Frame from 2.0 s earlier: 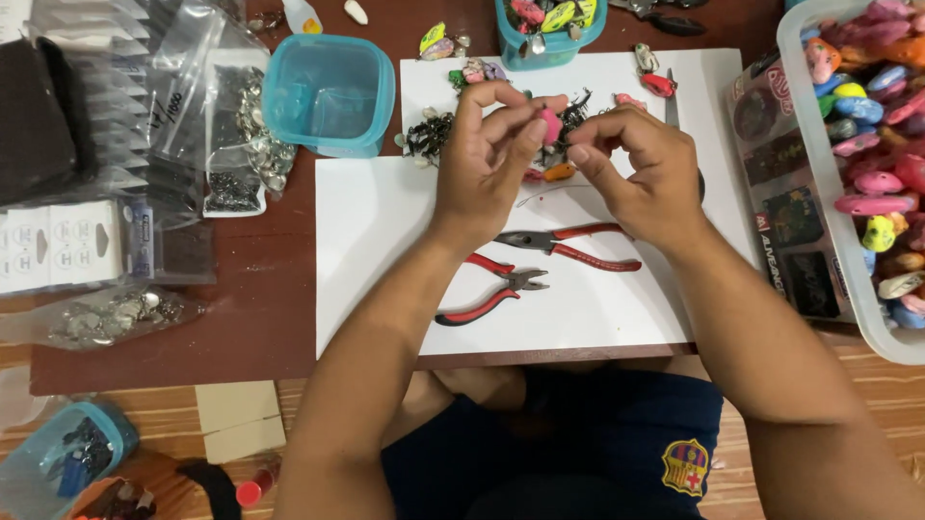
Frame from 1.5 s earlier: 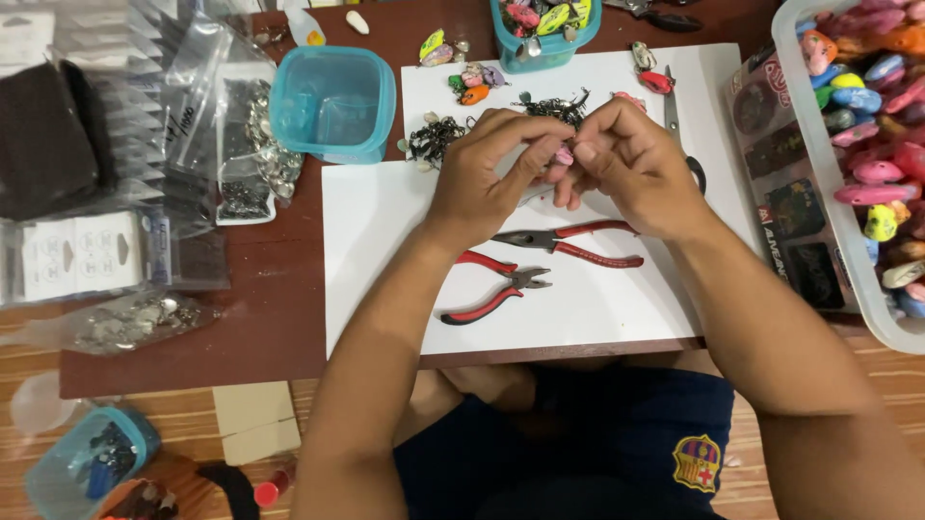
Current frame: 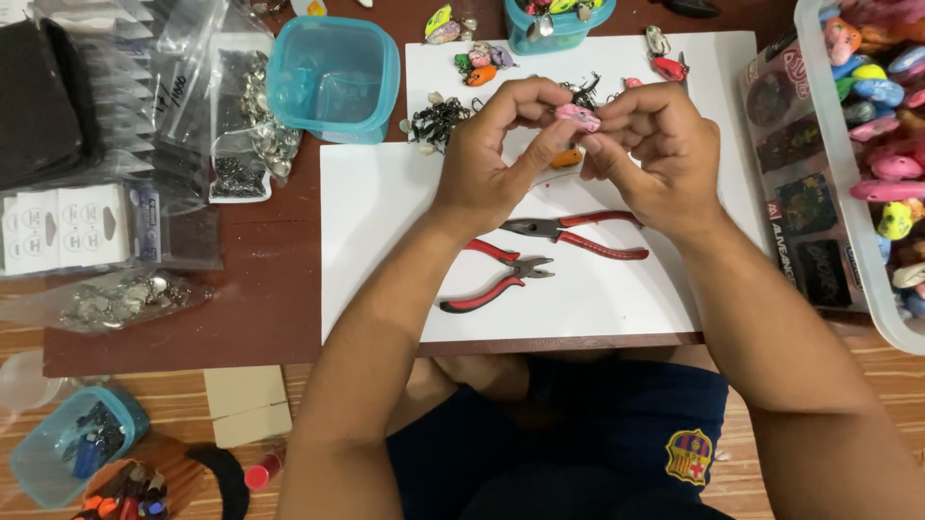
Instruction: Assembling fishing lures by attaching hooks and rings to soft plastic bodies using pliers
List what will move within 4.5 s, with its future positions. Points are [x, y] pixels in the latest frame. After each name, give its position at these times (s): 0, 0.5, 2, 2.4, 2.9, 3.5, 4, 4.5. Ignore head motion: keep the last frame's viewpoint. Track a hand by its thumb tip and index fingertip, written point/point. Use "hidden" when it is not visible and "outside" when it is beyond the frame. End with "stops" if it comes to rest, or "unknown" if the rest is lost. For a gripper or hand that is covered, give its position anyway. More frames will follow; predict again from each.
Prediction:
pink patterned soft lure: [577, 117] [576, 120] [533, 91] [534, 88] [544, 111] [538, 120] [536, 141] [538, 138]
red-handled long-nose pliers: [561, 230] [561, 230] [631, 192] [656, 97] [617, 133] [615, 143] [610, 146] [608, 147]
left hand: [567, 135]/[568, 102] [563, 131]/[573, 99] [547, 129]/[534, 61] [551, 116]/[547, 63] [560, 135]/[558, 82] [556, 152]/[553, 121] [557, 156]/[542, 134] [559, 155]/[544, 129]
right hand: [587, 145]/[612, 114] [579, 151]/[615, 127] [653, 208]/[623, 212] [620, 120]/[613, 114] [626, 152]/[613, 130] [636, 157]/[621, 128] [632, 155]/[612, 133] [618, 155]/[604, 142]

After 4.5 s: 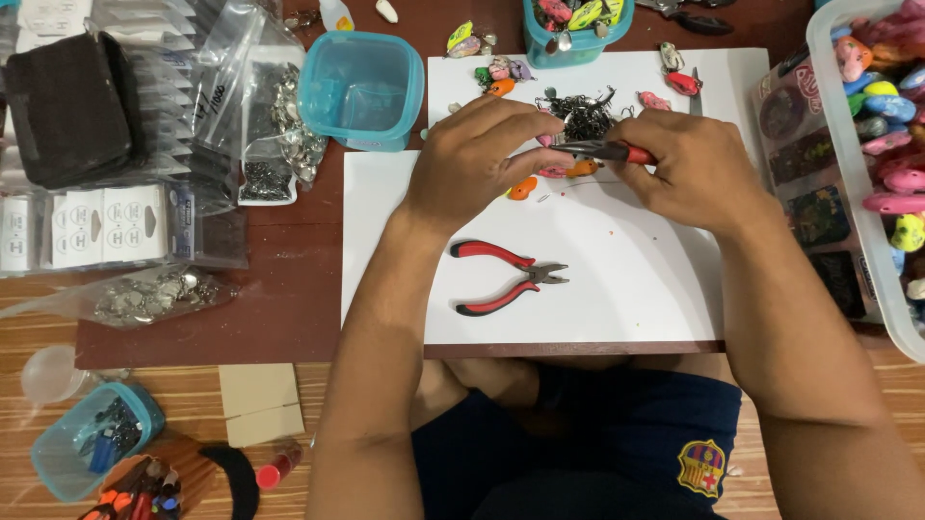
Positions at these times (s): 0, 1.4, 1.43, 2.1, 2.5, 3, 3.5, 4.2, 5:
pink patterned soft lure: [549, 140] [523, 82] [525, 79] [561, 103] [585, 130] stops
red-handled long-nose pliers: [619, 150] [553, 202] [552, 207] [553, 221] stops
left hand: [570, 157]/[556, 131] [521, 98]/[522, 55] [523, 101]/[525, 54] [556, 127]/[561, 80] [580, 145]/[589, 113] [577, 147]/[583, 110] [584, 150]/[584, 111] [579, 151]/[577, 123] [582, 146]/[584, 114]
right hand: [628, 159]/[614, 146] [584, 218]/[566, 186] [581, 222]/[565, 191] [579, 247]/[566, 206] [595, 153]/[615, 111] [596, 152]/[605, 123] [597, 159]/[608, 112] [588, 155]/[599, 121] [598, 153]/[617, 122]

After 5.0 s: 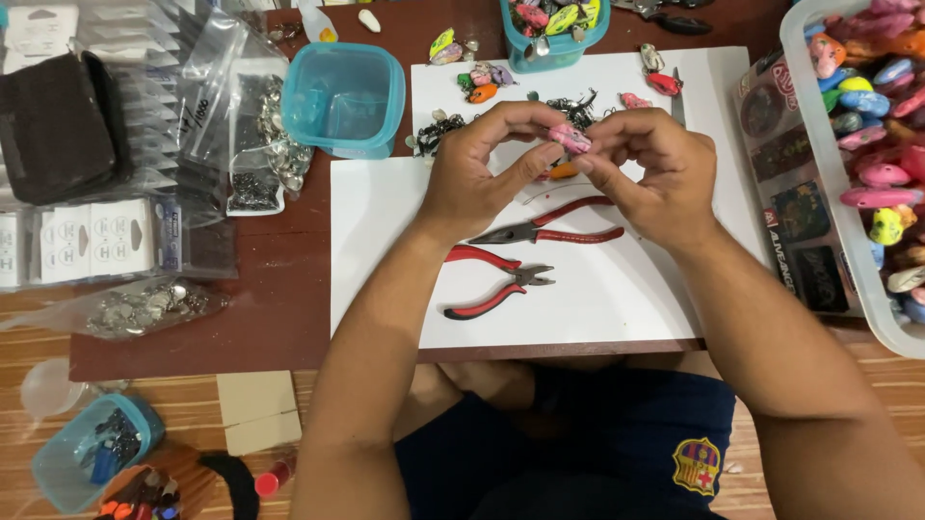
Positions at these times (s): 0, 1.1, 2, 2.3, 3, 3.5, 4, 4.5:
pink patterned soft lure: [569, 137] [555, 137] [541, 121] [525, 113] [527, 122] [526, 123] [527, 129] [529, 134]
red-handled long-nose pliers: [535, 228] [535, 228] [535, 228] [543, 230] [607, 139] [615, 137] [608, 145] [609, 143]
left hand: [560, 151]/[562, 120] [572, 175]/[562, 110] [551, 158]/[545, 101] [541, 145]/[540, 94] [544, 148]/[543, 108] [545, 154]/[540, 118] [546, 159]/[541, 127] [544, 159]/[539, 132]
right hand: [578, 157]/[595, 126] [568, 162]/[594, 151] [573, 259]/[559, 209] [584, 250]/[574, 203] [630, 149]/[622, 127] [644, 150]/[636, 115] [633, 148]/[630, 123] [635, 138]/[628, 110]

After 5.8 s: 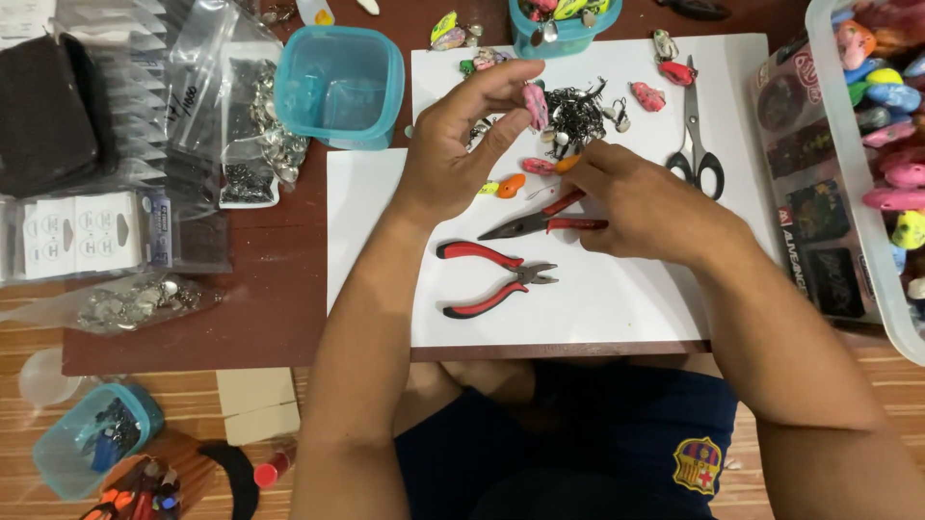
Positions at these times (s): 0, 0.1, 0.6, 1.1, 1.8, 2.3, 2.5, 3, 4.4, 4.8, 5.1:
pink patterned soft lure: [535, 105] [539, 113] [552, 130] [570, 138] [572, 134] [579, 126] [580, 122] [563, 69] hidden hidden hidden
left hand: [530, 123]/[535, 70] [536, 131]/[540, 87] [549, 153]/[543, 117] [564, 155]/[560, 127] [567, 151]/[563, 121] [569, 141]/[569, 115] [570, 139]/[568, 113] [566, 85]/[557, 65] [494, 117]/[501, 90] [521, 178]/[530, 149] [519, 171]/[519, 162]
right hand: [592, 239]/[564, 174] [581, 240]/[570, 195] [567, 177]/[580, 140] [577, 162]/[588, 131] [582, 147]/[595, 120] [584, 144]/[587, 109] [587, 142]/[592, 108] [619, 91]/[639, 56] [590, 128]/[593, 108] [596, 167]/[587, 155] [617, 138]/[607, 123]

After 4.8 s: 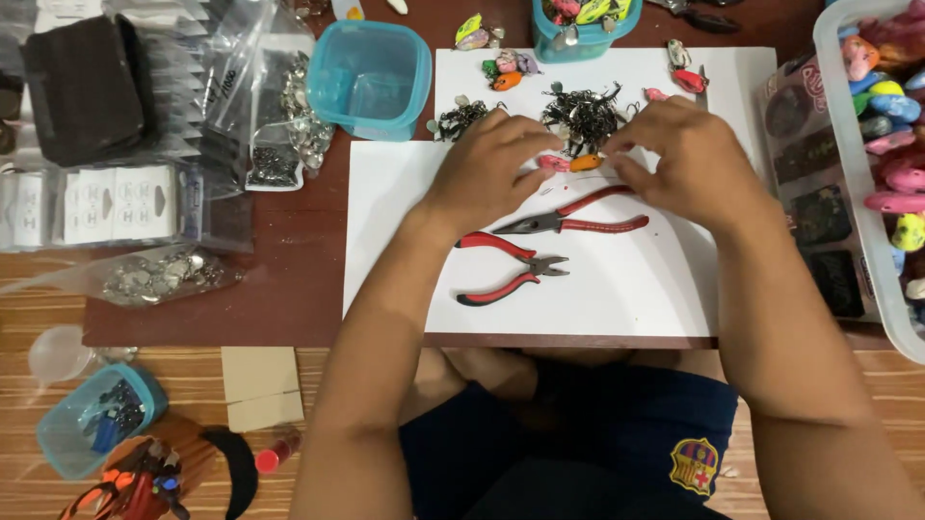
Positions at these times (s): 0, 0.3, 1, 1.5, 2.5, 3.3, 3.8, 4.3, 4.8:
red-pink soft lure: [552, 162] [552, 159] [541, 117] [550, 110] [502, 131] [512, 136] hidden hidden hidden
left hand: [548, 171]/[559, 141] [547, 164]/[548, 154] [550, 131]/[555, 104] [559, 130]/[560, 97] [548, 118]/[548, 107] [562, 134]/[557, 127] [553, 116]/[556, 84] [555, 118]/[561, 89] [557, 120]/[564, 91]
right hand: [623, 163]/[616, 150] [647, 135]/[638, 119] [681, 106]/[672, 96] [660, 95]/[650, 90] [572, 193]/[569, 175] [603, 139]/[607, 125] [643, 104]/[641, 92] [634, 126]/[625, 109] [606, 130]/[604, 108]

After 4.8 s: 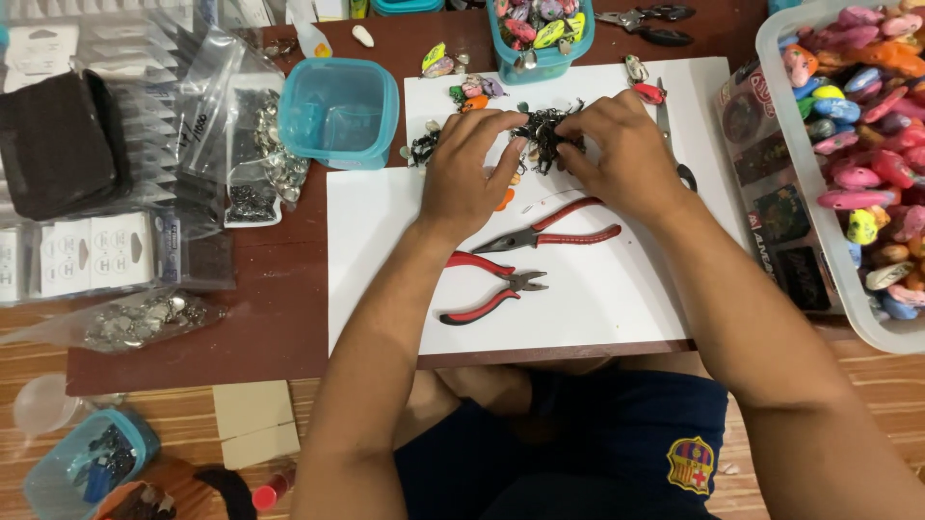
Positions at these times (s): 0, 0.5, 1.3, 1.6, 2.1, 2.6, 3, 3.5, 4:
red-pink soft lure: hidden [493, 156] [478, 156] [474, 154] stops
small hook with silver blade: hidden [542, 141] [528, 135] [528, 134] [515, 133] stops
left hand: [519, 144]/[522, 119] [535, 150]/[540, 140] [521, 141]/[525, 127] [520, 141]/[524, 128] [515, 146]/[519, 123] [515, 142]/[517, 124] stops
right hand: [567, 151]/[562, 132] [555, 156]/[561, 115] [542, 210]/[548, 196] [544, 213]/[546, 196] [551, 210]/[552, 196] [540, 210]/[548, 197] [565, 169]/[575, 162] [558, 209]/[544, 201] [528, 212]/[531, 199]

